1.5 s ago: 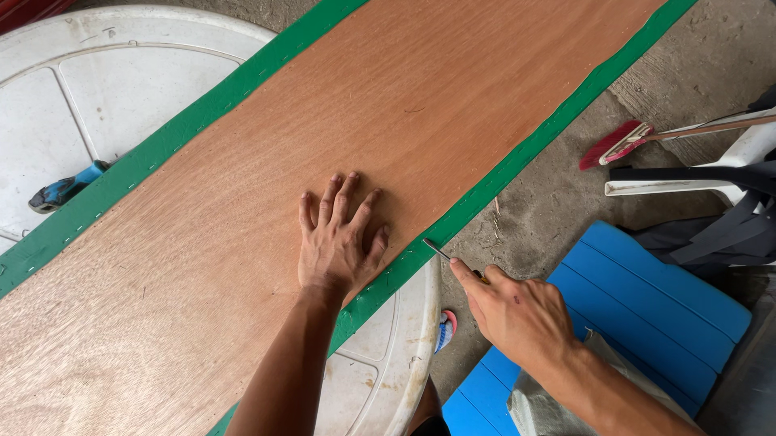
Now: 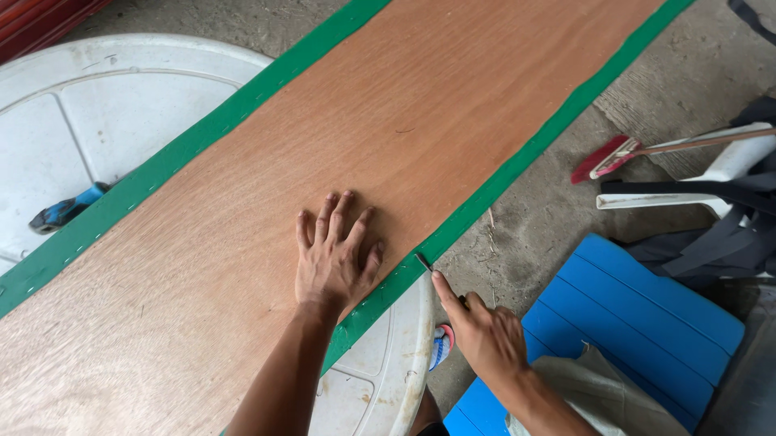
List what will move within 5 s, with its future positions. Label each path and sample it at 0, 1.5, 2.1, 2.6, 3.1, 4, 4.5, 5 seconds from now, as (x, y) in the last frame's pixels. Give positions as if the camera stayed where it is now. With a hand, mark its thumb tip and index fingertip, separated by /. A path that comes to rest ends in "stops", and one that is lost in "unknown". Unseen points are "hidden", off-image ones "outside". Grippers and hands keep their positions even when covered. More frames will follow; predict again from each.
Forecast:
flathead screwdriver: (439, 279) (459, 265) (457, 267) (458, 261) (443, 270) (453, 266) (467, 254) (465, 253)
right hand: (456, 309)/(437, 268) (474, 293)/(461, 264) (478, 299)/(463, 266) (478, 287)/(463, 259) (451, 297)/(444, 258) (453, 306)/(455, 268) (482, 286)/(471, 254) (479, 283)/(469, 251)

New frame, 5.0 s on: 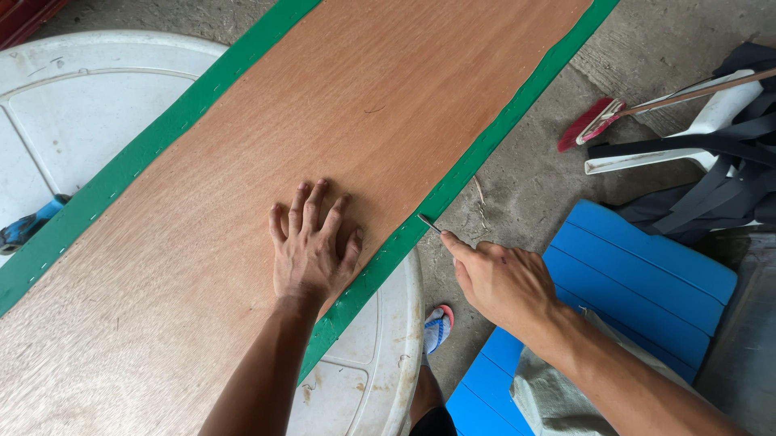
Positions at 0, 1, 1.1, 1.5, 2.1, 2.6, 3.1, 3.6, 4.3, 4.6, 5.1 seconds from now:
flathead screwdriver: (443, 234) (434, 235) (437, 239) (453, 239) (456, 225) (456, 224) (444, 227) (451, 226) (444, 232) (444, 232) (459, 220)
left hand: (357, 236)/(344, 197) (358, 238)/(347, 200) (360, 242)/(349, 204) (360, 189)/(347, 152) (365, 172)/(346, 131) (366, 173)/(348, 134) (370, 179)/(350, 135) (369, 179)/(348, 136) stops
right hand: (458, 264)/(447, 232) (446, 268)/(440, 232) (441, 270)/(440, 234) (464, 268)/(460, 238) (474, 252)/(461, 222) (475, 248)/(460, 220) (456, 258)/(448, 221) (467, 256)/(455, 224) (464, 268)/(451, 231) (455, 263)/(449, 226) (477, 249)/(460, 216)

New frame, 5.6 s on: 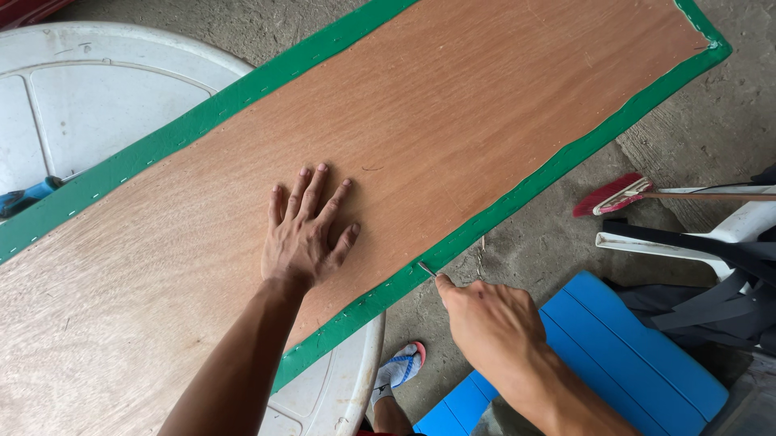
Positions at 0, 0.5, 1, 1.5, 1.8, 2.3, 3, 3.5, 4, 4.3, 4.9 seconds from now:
flathead screwdriver: (438, 279) (434, 283) (431, 276) (433, 277) (428, 283) (469, 291) (475, 274) (471, 268) (466, 269) (469, 271) (461, 261)
right hand: (456, 296)/(447, 270) (442, 320)/(438, 276) (446, 313)/(439, 274) (439, 314)/(438, 271) (426, 309)/(433, 273) (472, 322)/(474, 286) (481, 298)/(478, 271) (475, 297)/(474, 267) (468, 302)/(470, 272) (471, 301)/(471, 272) (462, 281)/(464, 257)

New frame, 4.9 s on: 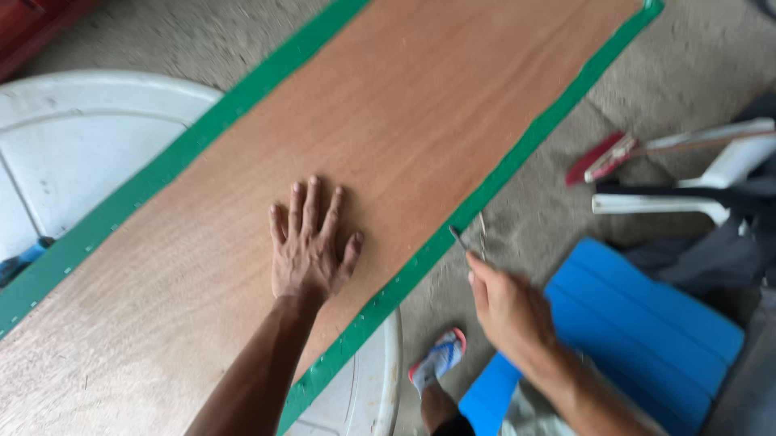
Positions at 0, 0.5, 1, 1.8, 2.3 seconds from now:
right hand: (473, 271)/(470, 248) (481, 287)/(477, 260) (466, 272)/(468, 239) (476, 272)/(473, 246) (474, 282)/(472, 251)

